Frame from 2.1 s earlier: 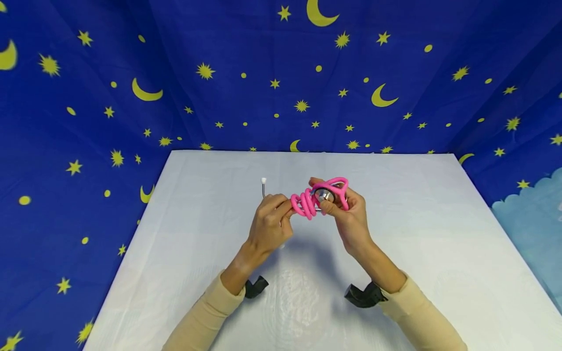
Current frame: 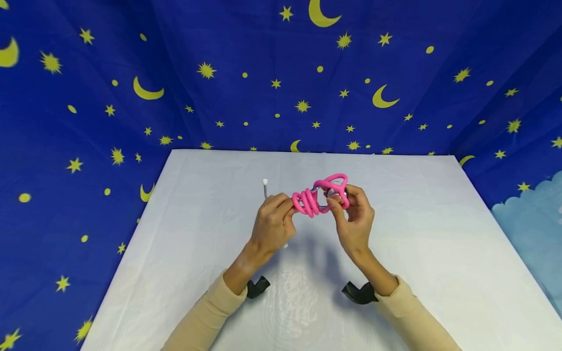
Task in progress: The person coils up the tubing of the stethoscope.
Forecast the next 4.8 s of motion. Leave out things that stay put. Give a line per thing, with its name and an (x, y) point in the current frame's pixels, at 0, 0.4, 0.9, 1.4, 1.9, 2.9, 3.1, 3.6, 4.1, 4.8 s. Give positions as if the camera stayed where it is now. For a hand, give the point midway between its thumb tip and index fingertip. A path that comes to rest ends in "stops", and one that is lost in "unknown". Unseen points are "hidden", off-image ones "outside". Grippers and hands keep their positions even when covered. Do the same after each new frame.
pink stethoscope: (313, 201) (311, 199) (315, 200) (307, 204) (307, 206) (303, 212) (303, 215) (303, 221) (302, 230) (304, 232)
left hand: (294, 205) (293, 204) (296, 207) (292, 209) (290, 210) (280, 215) (281, 218) (279, 222) (279, 233) (281, 235)
right hand: (330, 194) (320, 198) (327, 195) (320, 197) (317, 208) (315, 214) (315, 216) (314, 222) (315, 231) (317, 235)

